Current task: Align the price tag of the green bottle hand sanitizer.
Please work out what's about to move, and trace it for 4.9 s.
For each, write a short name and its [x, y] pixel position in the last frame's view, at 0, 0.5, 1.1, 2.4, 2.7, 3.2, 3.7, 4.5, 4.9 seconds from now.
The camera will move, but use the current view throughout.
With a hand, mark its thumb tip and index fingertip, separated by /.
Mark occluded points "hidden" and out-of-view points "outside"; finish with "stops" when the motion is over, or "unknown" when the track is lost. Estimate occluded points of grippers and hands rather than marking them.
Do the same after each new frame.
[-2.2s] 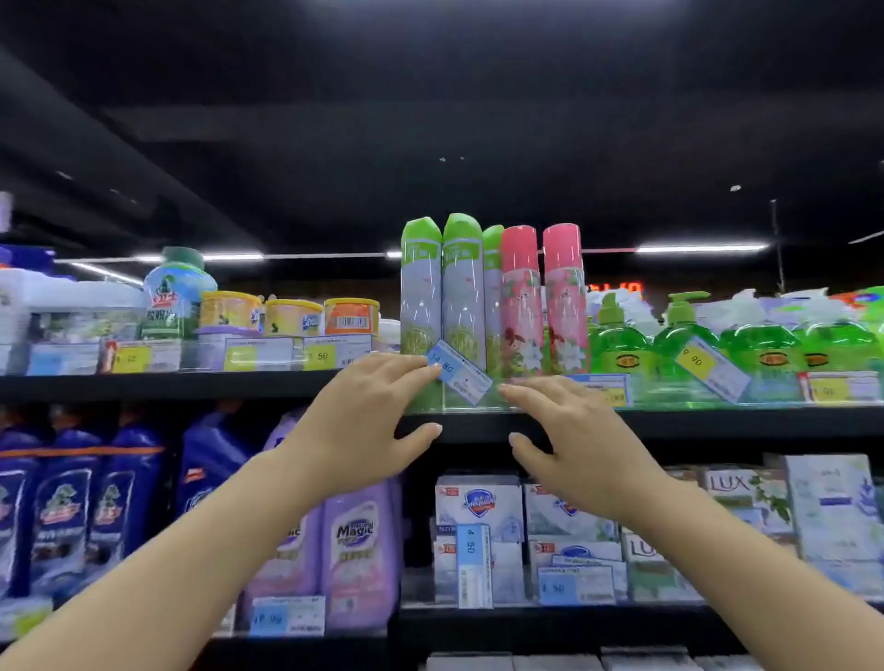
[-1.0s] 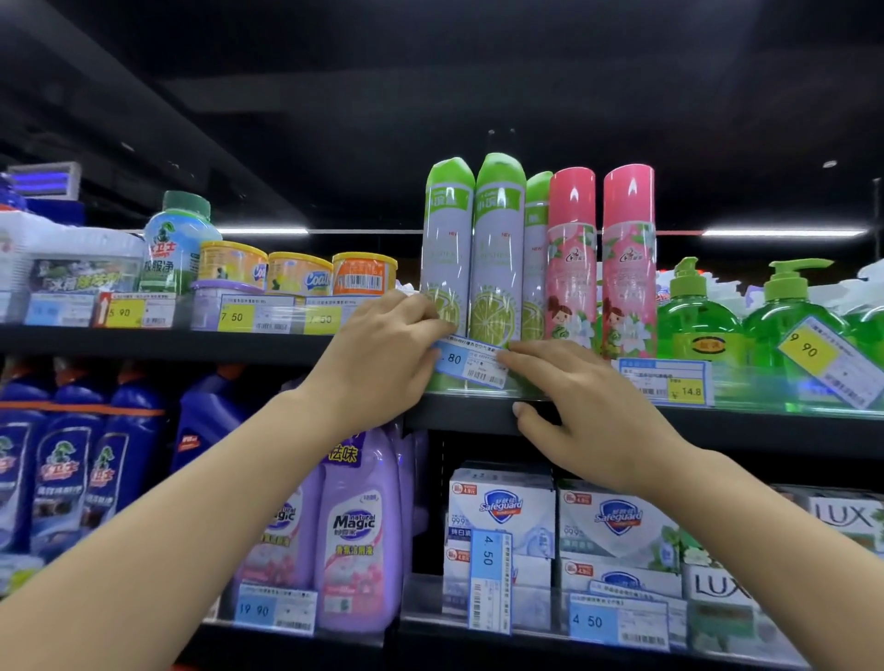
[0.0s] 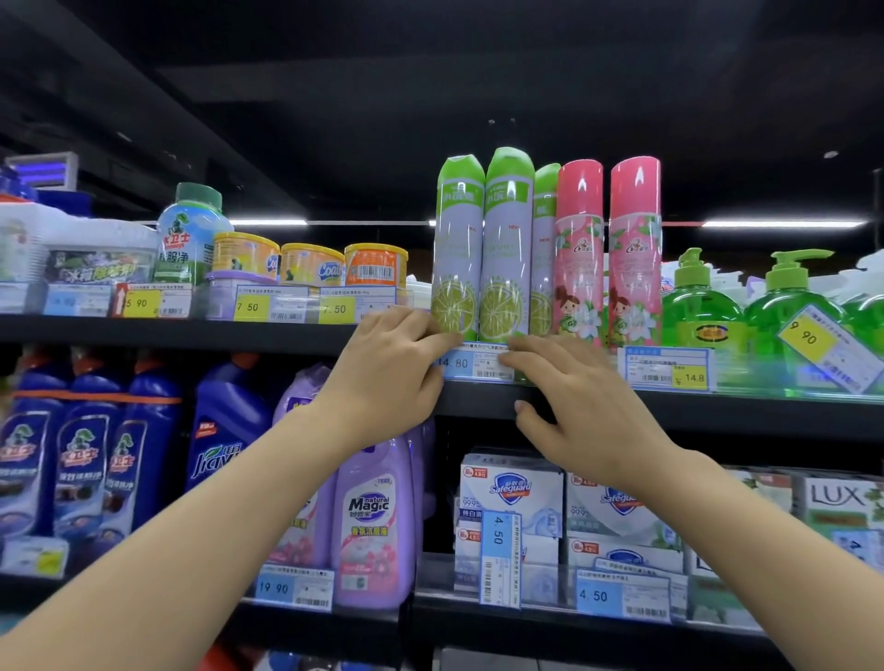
blue and white 14.80 price tag: [475, 362] [495, 363] [495, 363] [495, 363] [495, 363] [495, 363] [495, 363] hidden hidden
yellow and white 9.90 price tag: [831, 349] [831, 349] [831, 349] [817, 371] [816, 376] [818, 377] [863, 379] stops
left hand: [432, 370]/[445, 344] [508, 389]/[510, 341] [763, 391]/[749, 336] [772, 374]/[762, 340] [779, 380]/[755, 348] [782, 386]/[758, 341] outside outside outside
right hand: [521, 400]/[506, 362] [658, 421]/[636, 366] outside outside/[845, 354] outside/[844, 361] outside/[846, 371] outside outside outside

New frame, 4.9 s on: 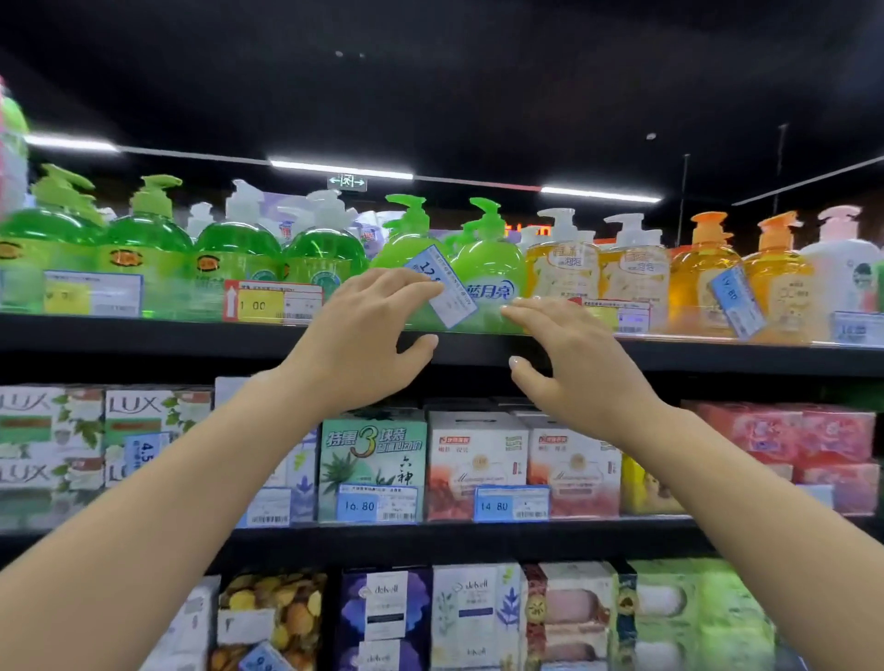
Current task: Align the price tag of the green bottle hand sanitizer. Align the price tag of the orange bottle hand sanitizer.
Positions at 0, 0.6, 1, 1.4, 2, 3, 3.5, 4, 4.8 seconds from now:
pale blue 12.80 price tag: [442, 285] [441, 288] [444, 291] [445, 293] [419, 308] [437, 312] stops
left hand: [431, 337]/[435, 288] [397, 286]/[419, 253] [408, 286]/[438, 255] [414, 287]/[434, 254] [385, 295]/[392, 284] [448, 326]/[456, 291] [639, 336]/[629, 304] [723, 309]/[722, 274] [707, 289]/[722, 262]
right hand: [514, 360]/[503, 310] [484, 352]/[473, 305] [477, 343]/[468, 306] [477, 343]/[466, 310] [456, 338]/[451, 300] [529, 367]/[522, 324] [724, 376]/[705, 334] [813, 359]/[779, 318] [796, 361]/[758, 320]

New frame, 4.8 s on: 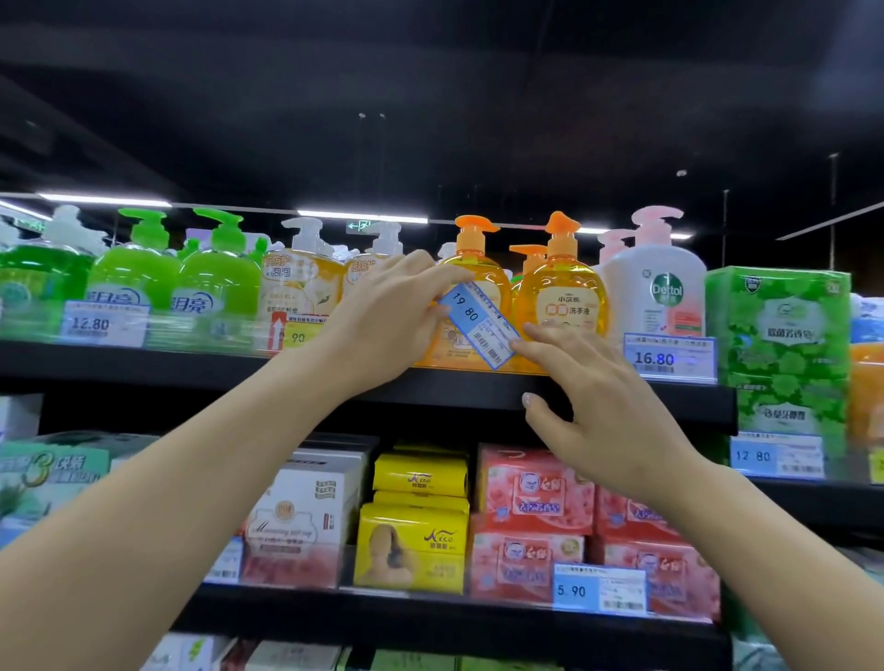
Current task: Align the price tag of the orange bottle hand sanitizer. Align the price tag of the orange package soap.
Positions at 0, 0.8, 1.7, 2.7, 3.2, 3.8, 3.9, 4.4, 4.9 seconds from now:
blue and white 19.80 price tag: [479, 324] [475, 349] [494, 335] hidden hidden hidden hidden hidden hidden
left hand: [444, 302]/[468, 271] [427, 342]/[433, 324] [536, 412]/[529, 358] outside outside outside outside outside outside
right hand: [524, 392]/[510, 341] [519, 395]/[509, 348] [638, 446]/[615, 380] unknown

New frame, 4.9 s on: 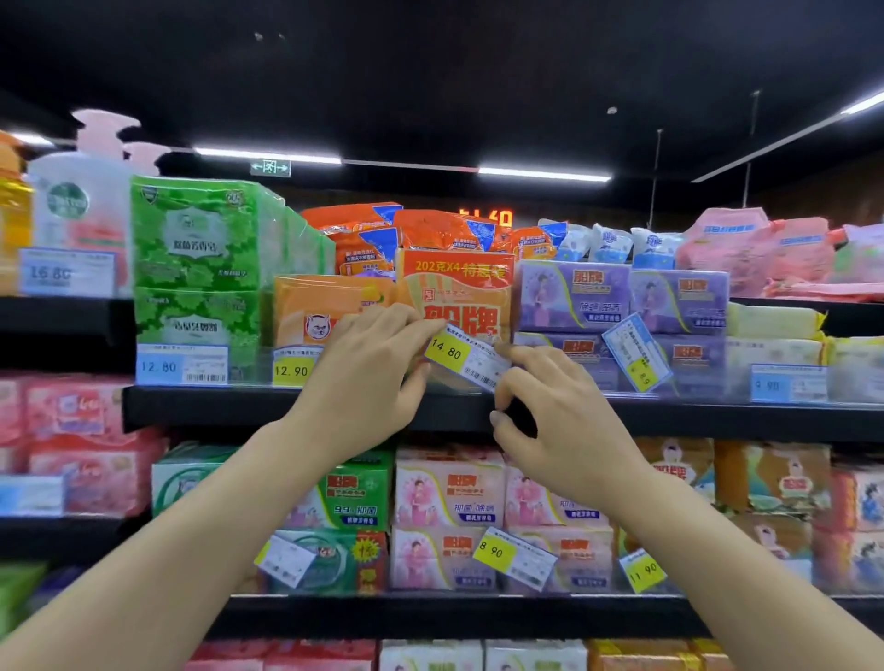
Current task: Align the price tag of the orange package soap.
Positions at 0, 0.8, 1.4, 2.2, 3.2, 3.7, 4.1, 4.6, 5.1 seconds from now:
yellow and white 14.80 price tag: [467, 357] [459, 368] [457, 372] hidden [445, 371] [445, 371] [445, 371] [445, 371] hidden
blue-bordered 8.9 price tag with yellow patch: [637, 353] [637, 353] [637, 353] [637, 353] [610, 370] [608, 373] stops
left hand: [423, 366]/[436, 325] [418, 377]/[421, 345] [412, 387]/[416, 354] [537, 380]/[541, 342] [561, 396]/[563, 354] [579, 380]/[581, 341] [564, 396]/[564, 359] [684, 430]/[673, 379] outside
right hand: [496, 414]/[505, 410] [497, 423]/[506, 423] [496, 424]/[509, 430] [653, 415]/[656, 404] [655, 434]/[661, 429] [653, 438]/[659, 429] [647, 447]/[648, 434] [749, 472]/[727, 410] outside

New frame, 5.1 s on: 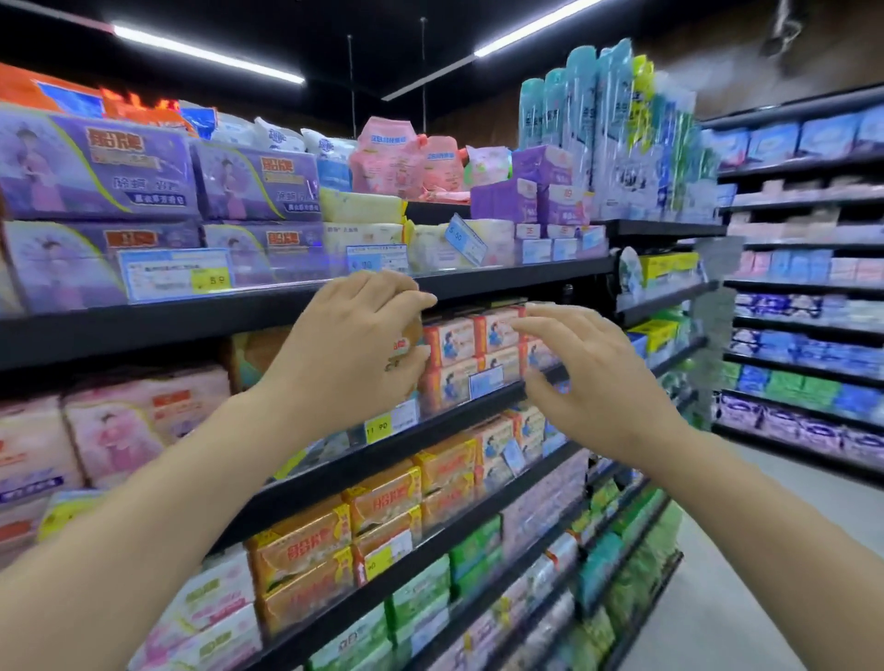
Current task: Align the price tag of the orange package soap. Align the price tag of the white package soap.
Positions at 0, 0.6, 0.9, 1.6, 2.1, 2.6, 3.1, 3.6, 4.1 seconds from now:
blue and white 5.50 price tag: [466, 241] [466, 241] [466, 241] [465, 242] [463, 244] [454, 255] stops
left hand: [419, 346]/[420, 301] [477, 317]/[467, 276] [466, 272]/[453, 238] [461, 252]/[448, 216] [462, 241]/[447, 210] [447, 254]/[435, 233] [446, 259]/[431, 242] [481, 255]/[465, 233] [560, 279]/[546, 258]
right hand: [528, 368]/[514, 324] [559, 343]/[544, 306] [529, 302]/[516, 270] [496, 272]/[479, 245] [497, 275]/[476, 251] [492, 279]/[470, 253] [489, 283]/[468, 258] [520, 277]/[501, 252] [587, 294]/[569, 270]

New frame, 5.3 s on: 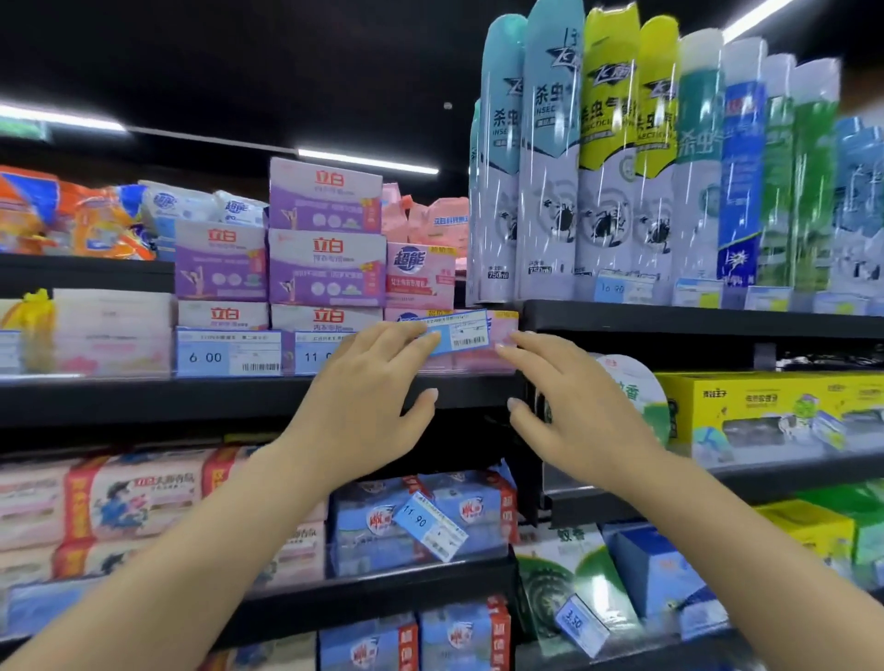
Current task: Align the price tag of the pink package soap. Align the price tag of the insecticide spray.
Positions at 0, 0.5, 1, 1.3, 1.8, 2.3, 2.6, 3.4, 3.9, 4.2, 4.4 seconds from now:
blue and white 7.90 price tag: [453, 332] [453, 337] [455, 353] [456, 353] [478, 348] [478, 348] [478, 348] hidden hidden hidden hidden
left hand: [430, 389]/[425, 341] [434, 369]/[419, 321] [435, 378]/[420, 337] [433, 378]/[417, 340] [496, 362]/[493, 317] [621, 400]/[618, 352] [736, 430]/[723, 375] outside outside outside outside
right hand: [513, 401]/[503, 351] [483, 366]/[474, 319] [486, 382]/[476, 338] [488, 389]/[476, 341] [553, 374]/[534, 328] [721, 415]/[703, 360] [877, 457]/[844, 393] outside outside outside outside

